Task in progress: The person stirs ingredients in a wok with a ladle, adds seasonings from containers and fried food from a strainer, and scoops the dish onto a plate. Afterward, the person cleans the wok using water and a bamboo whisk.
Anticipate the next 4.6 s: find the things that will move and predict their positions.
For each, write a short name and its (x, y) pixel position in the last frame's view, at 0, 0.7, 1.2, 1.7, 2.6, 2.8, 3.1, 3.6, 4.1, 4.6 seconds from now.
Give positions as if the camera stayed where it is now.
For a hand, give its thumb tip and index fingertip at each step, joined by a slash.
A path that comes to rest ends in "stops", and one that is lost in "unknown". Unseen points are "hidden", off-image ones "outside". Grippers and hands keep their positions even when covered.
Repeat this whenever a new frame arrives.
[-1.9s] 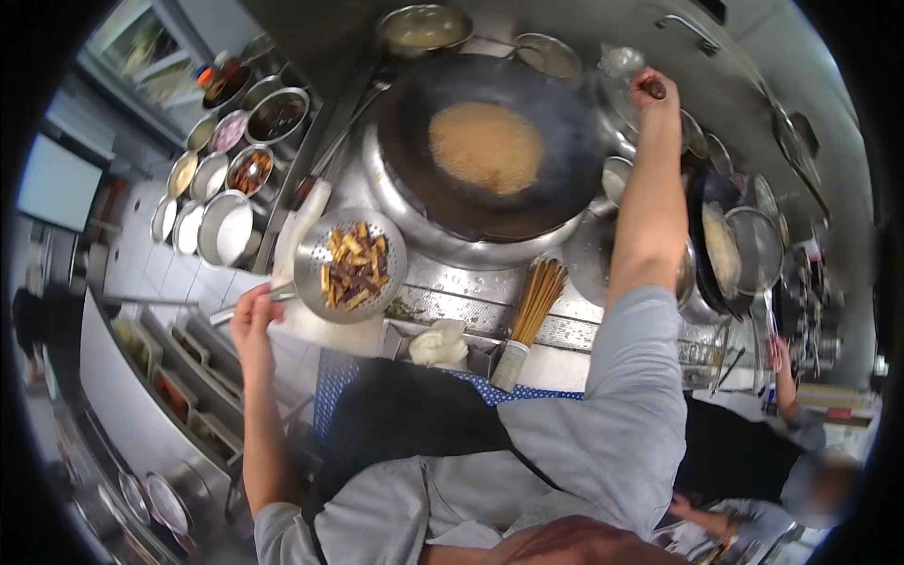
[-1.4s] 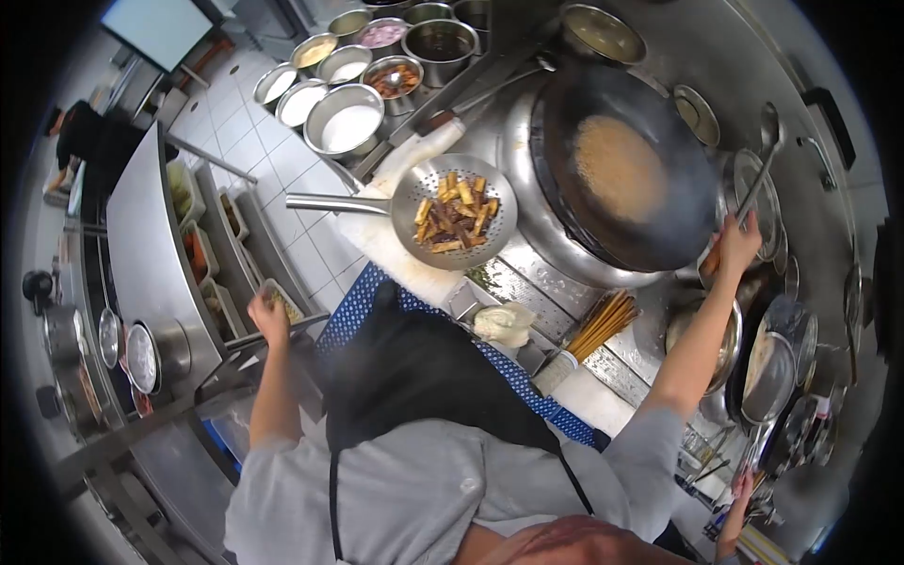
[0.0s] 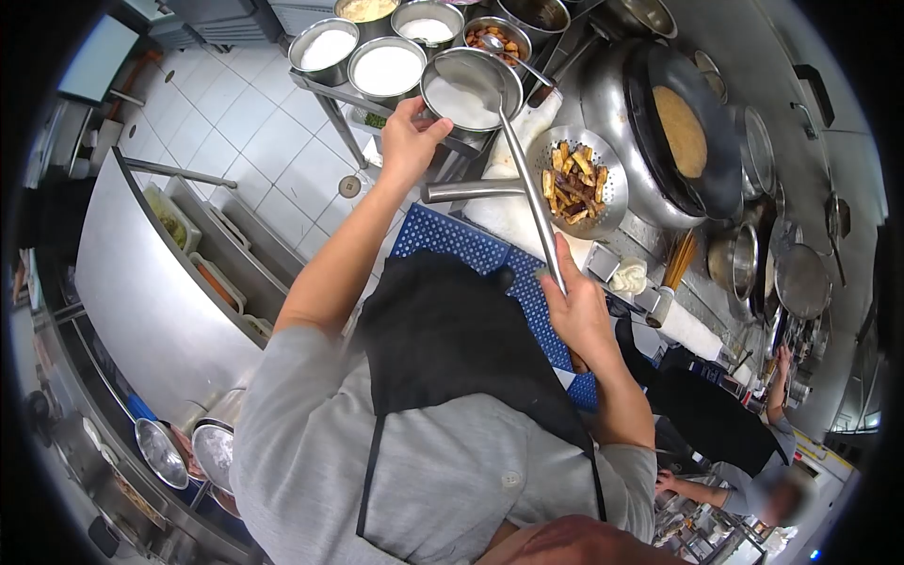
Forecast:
steel ladle with wooden handle: (528, 191) (548, 184) (655, 203) (785, 216) (791, 223) (763, 217) (732, 209) (728, 204) (740, 208) (736, 217)
white cloth: (629, 277) (629, 277) (629, 277) (629, 277) (659, 257) (648, 239) (625, 243) (618, 234) (653, 228) (697, 213)
left hand: (447, 122)/(428, 102) (441, 125)/(427, 100) (429, 109)/(420, 81) (643, 259)/(651, 240) (679, 264)/(677, 246) (673, 244)/(666, 235) (654, 243)/(647, 239) (647, 232)/(641, 231) (681, 244)/(674, 223) (698, 226)/(706, 205)
right hand: (549, 281)/(564, 236) (599, 271)/(583, 238) (683, 296)/(657, 263) (780, 222)/(778, 227) (786, 237)/(782, 238) (762, 244)/(758, 239) (732, 230)/(726, 227) (730, 225)/(724, 227) (725, 237)/(725, 223) (718, 247)/(721, 228)

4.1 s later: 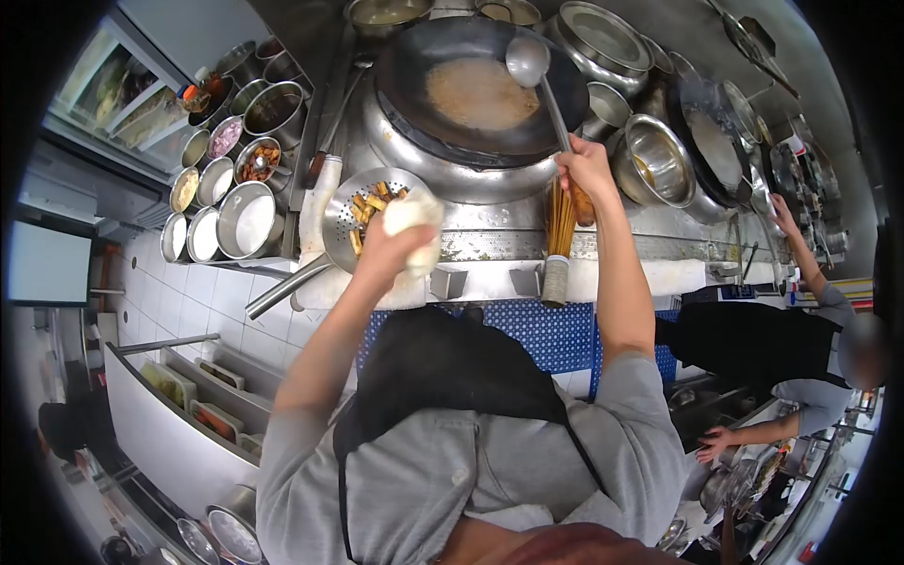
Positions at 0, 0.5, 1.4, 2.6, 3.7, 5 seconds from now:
steel ladle with wooden handle: (554, 113) (552, 127) (537, 96) (514, 148) (533, 129) (551, 155)
perforated steel strainer: (373, 219) (373, 219) (373, 219) (373, 219) (373, 219) (393, 68)
white cloth: (414, 229) (496, 163) (490, 189) (470, 161) (403, 201) (377, 191)
left hand: (429, 228)/(426, 208) (499, 178)/(490, 149) (501, 206)/(492, 176) (468, 143)/(472, 147) (417, 192)/(412, 185) (384, 188)/(382, 181)
right hand: (554, 159)/(552, 143) (545, 179)/(551, 153) (545, 147)/(555, 121) (537, 188)/(536, 170) (529, 178)/(541, 153) (541, 216)/(558, 186)

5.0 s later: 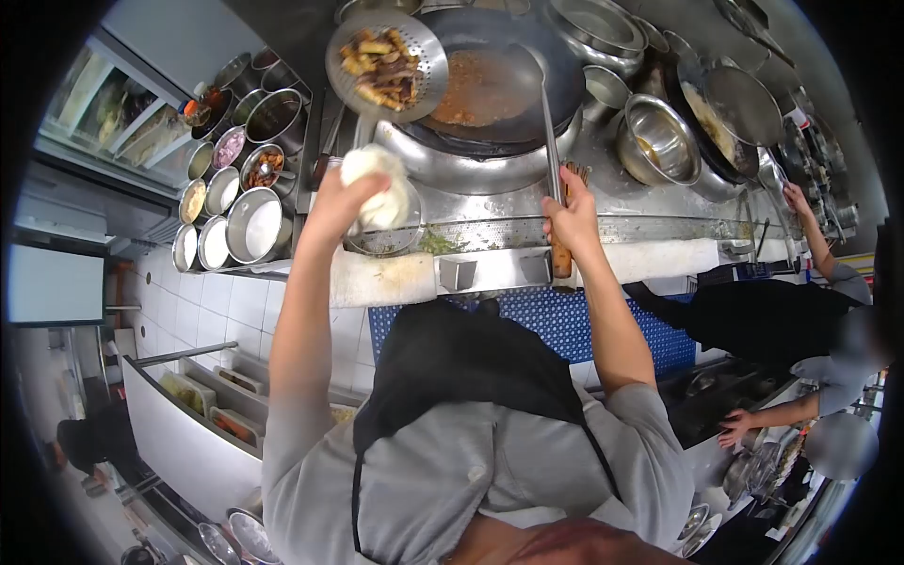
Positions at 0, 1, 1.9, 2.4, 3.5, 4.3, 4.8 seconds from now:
steel ladle with wooden handle: (549, 138) (551, 121) (529, 155) (553, 128) (550, 171) (531, 126) (533, 116)
perforated steel strainer: (386, 66) (350, 185) (365, 205) stops
white cloth: (377, 186) (340, 319) (460, 137) (461, 162) (453, 141) (467, 167) (471, 198)
left hand: (383, 182)/(382, 176) (332, 311)/(336, 294) (458, 117)/(466, 123) (461, 151)/(468, 150) (451, 124)/(460, 126) (464, 156)/(473, 155) (471, 173)/(477, 171)
right hand: (544, 200)/(559, 170) (552, 180)/(564, 157) (571, 237)/(569, 189) (586, 190)/(586, 150) (586, 251)/(590, 214) (570, 189)/(568, 164) (560, 174)/(566, 155)

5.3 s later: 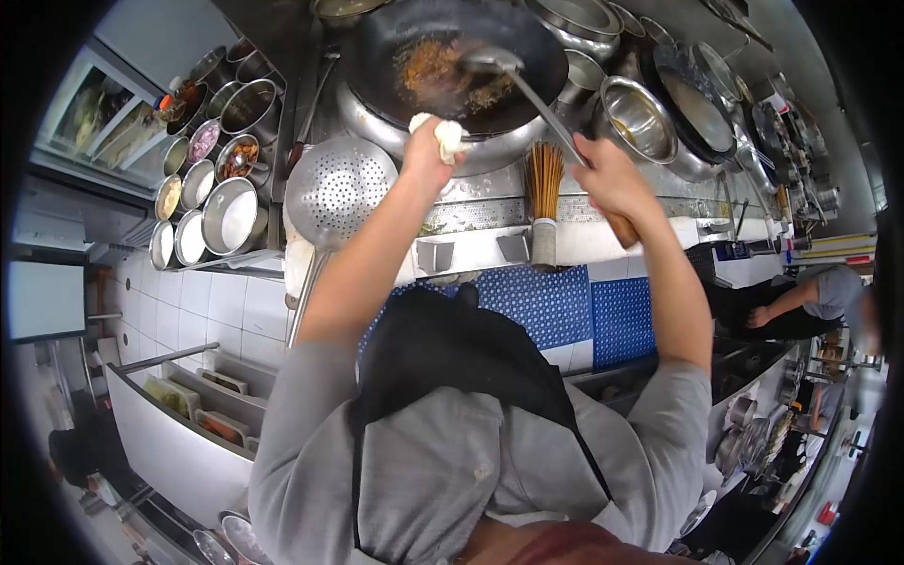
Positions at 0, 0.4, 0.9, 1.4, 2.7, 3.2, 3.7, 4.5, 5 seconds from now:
black wok: (456, 65) (452, 62) (456, 58) (446, 64) (429, 57) (444, 67) (448, 65) (443, 80) (443, 68)
steel ladle with wooden handle: (551, 120) (551, 91) (486, 97) (515, 135) (459, 86) (492, 93) (518, 99) (531, 132) (543, 127)
white cloth: (441, 136) (437, 125) (431, 124) (438, 125) (429, 124) (463, 139) (447, 152) (437, 158) (435, 122)
left hand: (438, 120)/(447, 119) (431, 110)/(441, 111) (432, 106)/(441, 110) (434, 110)/(442, 111) (430, 102)/(439, 110) (453, 113)/(461, 118) (439, 130)/(450, 129) (431, 140)/(444, 139) (425, 108)/(439, 110)
right hand: (579, 172)/(576, 143) (565, 142)/(565, 123) (540, 151)/(533, 119) (556, 192)/(554, 163) (470, 130)/(484, 108) (500, 127)/(501, 125) (532, 146)/(537, 128) (570, 188)/(566, 168) (562, 185)/(568, 153)

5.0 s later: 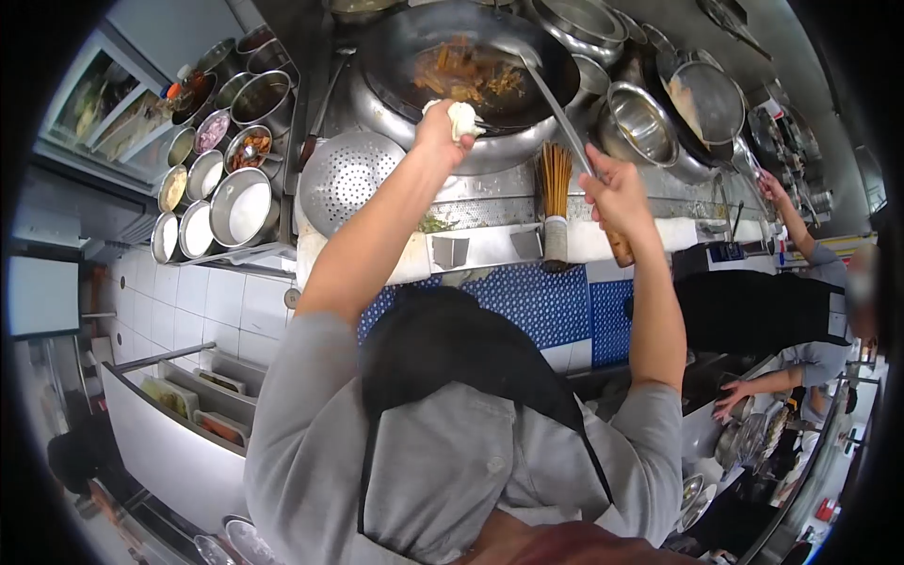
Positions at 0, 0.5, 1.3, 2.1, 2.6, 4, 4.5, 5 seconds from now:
black wok: (468, 66) (469, 66) (473, 64) (476, 73) (504, 88) (494, 95) (616, 258) (667, 413)
steel ladle with wooden handle: (565, 127) (543, 141) (538, 111) (600, 137) (534, 176) (498, 159) (592, 383) (659, 503)
white cloth: (458, 119) (470, 116) (458, 158) (447, 151) (430, 157) (417, 165) (469, 254) (610, 369)
left hand: (448, 105)/(462, 107) (462, 100)/(473, 103) (453, 136)/(464, 135) (450, 136)/(456, 139) (438, 143)/(438, 146) (430, 155)/(431, 157) (484, 247)/(489, 244) (621, 370)/(620, 368)
right hand: (584, 182)/(587, 153) (578, 186)/(568, 156) (562, 166)/(563, 141) (622, 174)/(617, 164) (559, 211)/(535, 209) (506, 178)/(487, 176) (583, 402)/(577, 384) (639, 520)/(649, 502)

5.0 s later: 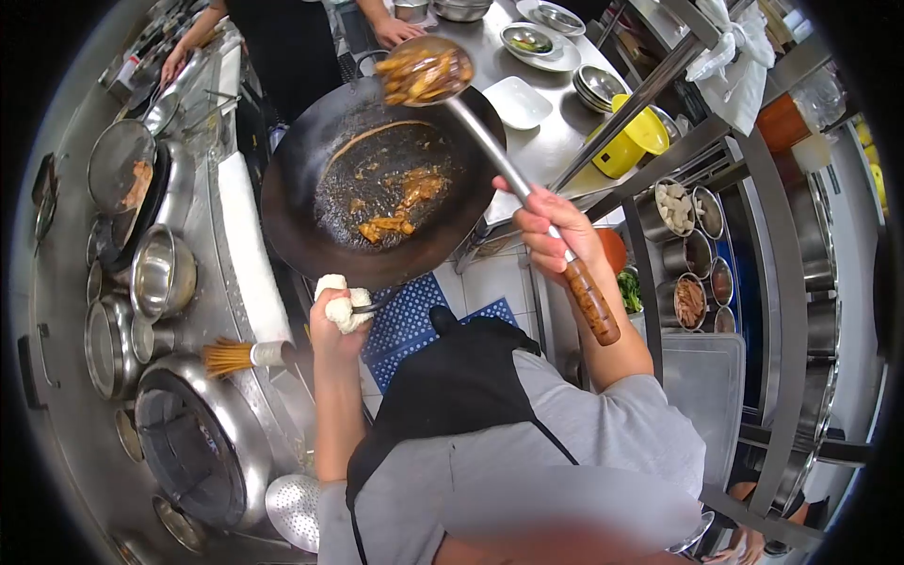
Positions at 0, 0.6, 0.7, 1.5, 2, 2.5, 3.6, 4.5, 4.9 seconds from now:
black wok: (383, 181) (352, 209) (347, 217) (351, 234) (328, 235) (341, 268) (342, 274) (343, 277) (327, 259)
steel ladle with wooden handle: (504, 165) (549, 151) (553, 152) (556, 161) (450, 246) (382, 309) (443, 271) (421, 298) (399, 299)
white cloth: (343, 304) (327, 329) (323, 337) (326, 339) (340, 330) (336, 346) (324, 363) (320, 363) (327, 337)
left hand: (341, 288)/(340, 290) (325, 317)/(324, 316) (323, 326)/(321, 326) (322, 325)/(321, 326) (337, 316)/(340, 318) (335, 333)/(335, 335) (321, 344)/(322, 345) (319, 346)/(319, 346) (328, 324)/(324, 325)
right hand: (536, 195)/(506, 181) (539, 182)/(540, 172) (542, 183)/(543, 170) (554, 178)/(542, 171) (466, 280)/(453, 257) (421, 324)/(402, 313) (474, 290)/(455, 275) (463, 311)/(442, 304) (425, 312)/(408, 301)

